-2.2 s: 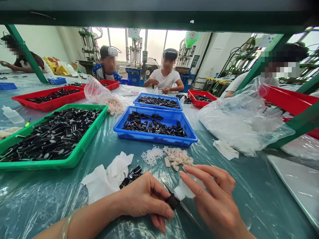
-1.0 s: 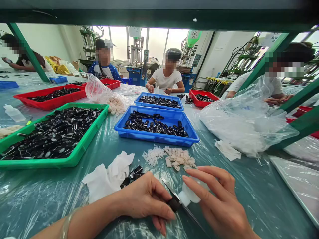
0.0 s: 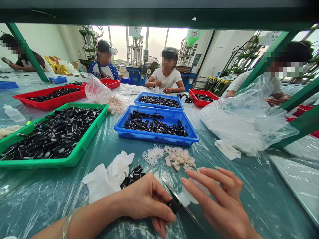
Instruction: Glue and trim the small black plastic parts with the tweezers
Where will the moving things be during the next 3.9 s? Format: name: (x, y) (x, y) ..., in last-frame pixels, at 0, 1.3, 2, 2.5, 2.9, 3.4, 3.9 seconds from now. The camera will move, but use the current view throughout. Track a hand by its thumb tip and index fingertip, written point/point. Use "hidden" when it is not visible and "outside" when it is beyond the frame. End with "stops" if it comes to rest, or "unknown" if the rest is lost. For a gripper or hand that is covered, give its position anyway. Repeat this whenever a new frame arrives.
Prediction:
left hand: (179, 220)/(167, 222) (180, 222)/(172, 226) (178, 222)/(173, 224) (178, 222)/(172, 224) (182, 223)/(171, 225) (180, 221)/(172, 223) (181, 220)/(172, 222)
right hand: (197, 186)/(183, 182) (201, 181)/(183, 180) (203, 182)/(185, 183) (198, 185)/(183, 182) (200, 181)/(183, 180) (203, 181)/(185, 181) (200, 184)/(185, 184)

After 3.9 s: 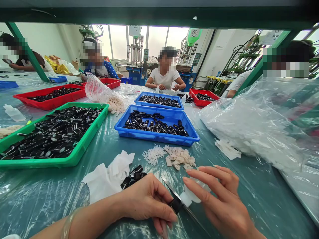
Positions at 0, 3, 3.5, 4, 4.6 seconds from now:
small translucent glue bottle: (192, 194) (199, 178) (197, 177) (195, 176) (191, 176)
small black plastic part: (176, 205) hidden hidden (167, 183) (167, 179)
right hand: (201, 184)/(185, 183) (185, 186)/(184, 168) (184, 185)/(183, 167) (183, 184)/(182, 166) (183, 180)/(181, 164)

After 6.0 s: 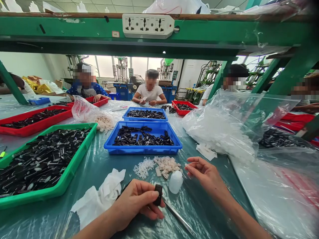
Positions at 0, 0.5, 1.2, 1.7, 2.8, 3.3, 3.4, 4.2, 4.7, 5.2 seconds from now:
small black plastic part: (158, 195) (163, 202) (165, 203) (164, 205) (145, 181) (143, 181) (143, 182) (140, 178) (155, 199) (158, 210)
small translucent oval insert: (186, 165) (177, 185) (166, 197) (165, 199) hidden hidden hidden hidden (164, 197) (161, 204)
left hand: (161, 192)/(164, 202) (170, 205)/(171, 213) (171, 209)/(170, 221) (168, 209)/(167, 221) (143, 165)/(153, 184) (141, 164)/(153, 183) (141, 165)/(153, 185) (145, 175)/(147, 183) (160, 204)/(160, 211) (162, 219)/(165, 224)
right hand: (186, 164)/(185, 164) (179, 186)/(173, 182) (170, 207)/(163, 198) (168, 207)/(160, 206) (157, 205)/(143, 197) unknown

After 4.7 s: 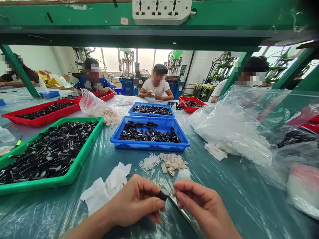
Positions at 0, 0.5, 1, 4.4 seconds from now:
small black plastic part: (162, 197) (166, 207) (168, 218) hidden
small translucent oval insert: (172, 195) (169, 202) (172, 216) hidden
left hand: (168, 202)/(168, 209) (170, 217)/(172, 222) (171, 230)/(166, 238) (69, 134)/(64, 140)
right hand: (175, 192)/(172, 190) (175, 204)/(175, 209) (176, 217)/(172, 213) unknown

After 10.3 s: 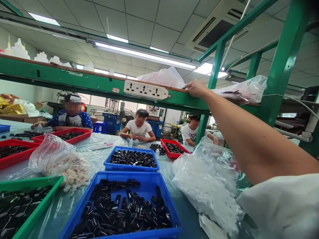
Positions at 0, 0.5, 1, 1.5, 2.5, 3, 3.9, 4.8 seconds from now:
right hand: (184, 87)/(185, 83) (188, 83)/(190, 78) (219, 164)/(214, 160) outside unknown

